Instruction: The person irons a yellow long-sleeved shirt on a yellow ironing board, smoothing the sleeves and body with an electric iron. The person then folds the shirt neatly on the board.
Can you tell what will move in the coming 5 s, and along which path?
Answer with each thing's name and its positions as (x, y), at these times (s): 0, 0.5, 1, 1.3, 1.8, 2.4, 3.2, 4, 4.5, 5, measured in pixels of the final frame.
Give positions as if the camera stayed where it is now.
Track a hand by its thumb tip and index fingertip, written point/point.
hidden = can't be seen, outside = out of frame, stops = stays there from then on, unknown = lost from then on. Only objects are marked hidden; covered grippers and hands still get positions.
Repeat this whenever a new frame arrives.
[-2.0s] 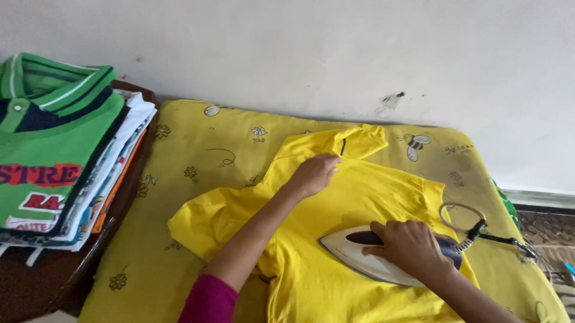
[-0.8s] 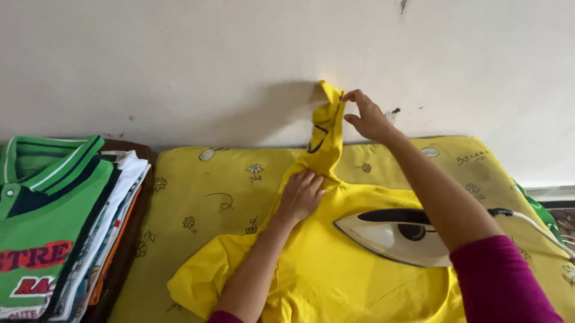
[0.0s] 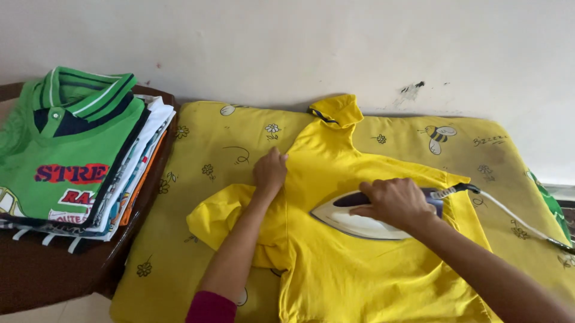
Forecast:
white and purple electric iron: (377, 215) (349, 196) (324, 168) (399, 239) (403, 193) (392, 174) (451, 270) (451, 270) (466, 241) (455, 239)
yellow long-sleeved shirt: (350, 244) (352, 239) (348, 231) (348, 231) (348, 231) (348, 231) (354, 237) (361, 222) (369, 225) (369, 225)
left hand: (287, 157)/(280, 160) (284, 176)/(271, 158) (280, 179)/(263, 145) (282, 179)/(270, 146) (279, 178)/(269, 148) (281, 179)/(270, 149) (376, 183)/(384, 165) (415, 184)/(418, 166) (418, 176)/(413, 160) (411, 166)/(409, 156)
right hand: (355, 215)/(371, 196) (321, 187)/(339, 172) (299, 155)/(317, 142) (372, 226)/(391, 213) (379, 167)/(406, 162) (370, 157)/(391, 151) (442, 193)/(444, 190) (436, 192)/(440, 174) (464, 207)/(457, 184) (452, 204)/(445, 185)

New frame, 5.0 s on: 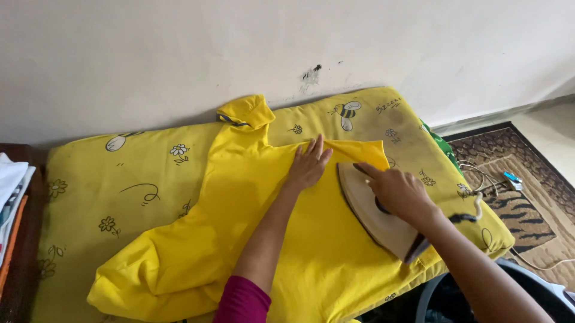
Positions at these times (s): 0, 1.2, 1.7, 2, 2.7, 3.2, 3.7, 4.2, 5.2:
white and purple electric iron: (381, 210) (395, 153) (429, 202) (415, 156) (418, 156) (418, 156) (412, 155) (359, 161) (250, 223)
yellow long-sleeved shirt: (301, 229) (301, 229) (301, 229) (301, 229) (267, 193) (270, 187) (246, 197) stops
left hand: (329, 153)/(325, 143) (333, 151)/(321, 132) (321, 152)/(316, 140) (206, 171)/(189, 156) (179, 149)/(180, 143) (277, 265)/(266, 223) (223, 291)/(206, 261) (183, 234)/(151, 228) (206, 288)/(158, 266)
right hand: (369, 184)/(360, 166) (397, 123)/(383, 111) (425, 172)/(413, 155) (406, 133)/(400, 115) (335, 114)/(337, 109) (385, 206)/(366, 197) (417, 146)/(416, 133) (363, 155)/(358, 137) (226, 231)/(236, 204)

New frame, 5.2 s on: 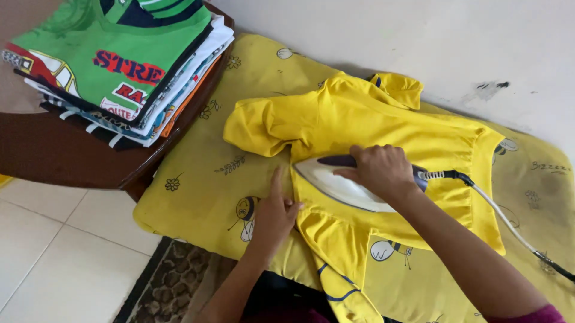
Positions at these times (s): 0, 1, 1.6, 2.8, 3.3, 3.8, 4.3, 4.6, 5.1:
white and purple electric iron: (359, 183) (349, 175) (411, 231) (491, 246) (425, 234) (522, 242) (512, 261) (551, 224) (563, 223)
yellow long-sleeved shirt: (373, 144) (373, 144) (373, 144) (373, 144) (373, 144) (373, 144) (373, 144) (373, 144) (381, 171)
left hand: (301, 206)/(280, 166) (293, 218)/(271, 180) (287, 219)/(265, 183) (291, 215)/(265, 177) (290, 215)/(265, 177) (290, 216)/(265, 176) (289, 217)/(266, 178) (288, 215)/(265, 176) (287, 222)/(291, 205)
right hand: (341, 175)/(361, 160) (324, 168)/(353, 156) (393, 227)/(420, 217) (478, 233)/(500, 235) (403, 236)/(433, 232) (507, 223)/(546, 230) (501, 237)/(533, 245) (540, 192)/outside (495, 232)/(500, 231)

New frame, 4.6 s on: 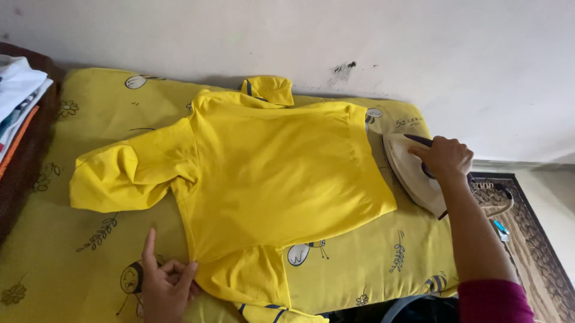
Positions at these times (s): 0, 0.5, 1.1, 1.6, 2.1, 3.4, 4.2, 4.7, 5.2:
white and purple electric iron: (422, 172) (429, 169) (429, 169) (429, 169) (429, 169) (336, 177) (365, 245) (345, 192) (332, 180)
yellow long-sleeved shirt: (270, 175) (275, 177) (282, 210) (288, 207) (285, 202) stops
left hand: (191, 263)/(151, 230) (196, 269)/(196, 247) (186, 292)/(179, 253) (273, 140)/(267, 102) (277, 123)/(276, 122) (233, 227)/(222, 197) stops
right hand: (408, 149)/(435, 154) (388, 194)/(391, 192) (439, 194)/(442, 178) (363, 142)/(367, 131) (358, 138)/(361, 136) (315, 164)/(347, 159) (366, 223)/(357, 195) (347, 165)/(337, 144) (333, 155)/(326, 133)

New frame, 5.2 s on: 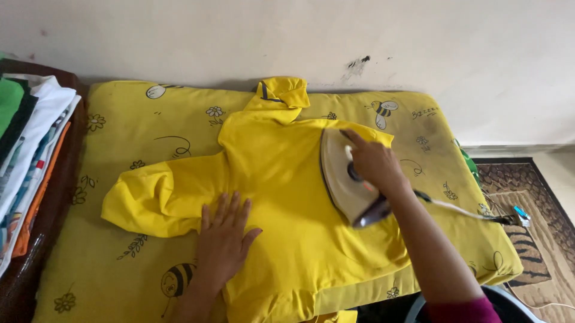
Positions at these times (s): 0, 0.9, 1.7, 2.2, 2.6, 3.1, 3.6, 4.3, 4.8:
white and purple electric iron: (352, 177) (431, 230) (412, 143) (432, 169) (398, 207) (381, 147) (383, 150) (383, 146) (385, 154)
right hand: (353, 152)/(344, 130) (435, 209)/(425, 183) (415, 120)/(418, 101) (426, 138)/(430, 117) (396, 181)/(397, 155) (384, 120)/(386, 107) (385, 124)/(386, 107) (385, 120)/(388, 105) (385, 128)/(390, 119)

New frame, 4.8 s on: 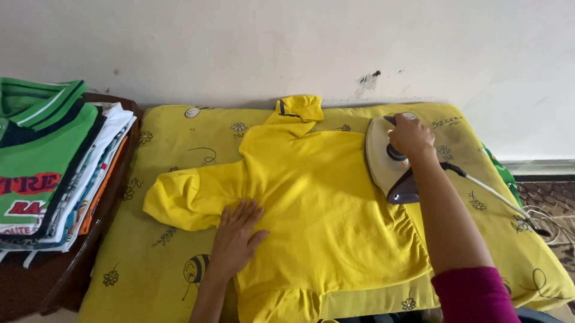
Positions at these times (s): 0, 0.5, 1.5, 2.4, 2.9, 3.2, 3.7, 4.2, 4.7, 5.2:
white and purple electric iron: (394, 158) (392, 213) (374, 253) (367, 242) (383, 154) (383, 226) (294, 152) (301, 177) (298, 178) (367, 249)
yellow long-sleeved shirt: (319, 206) (319, 206) (312, 206) (308, 204) (312, 205) (311, 209) (311, 208) (307, 215) (309, 216) (311, 207)
left hand: (267, 231)/(262, 206) (268, 230)/(264, 206) (318, 160)/(324, 151) (303, 133)/(308, 124) (263, 160)/(258, 143) (239, 163)/(232, 155) (230, 168)/(225, 167) (226, 167)/(223, 159) (229, 170)/(222, 157) (240, 261)/(224, 250)
right hand: (391, 133)/(397, 125) (386, 188)/(384, 162) (361, 229)/(353, 201) (356, 218)/(347, 195) (375, 128)/(378, 112) (370, 203)/(360, 181) (265, 146)/(284, 130) (273, 180)/(289, 159) (268, 175)/(287, 157) (338, 256)/(358, 234)

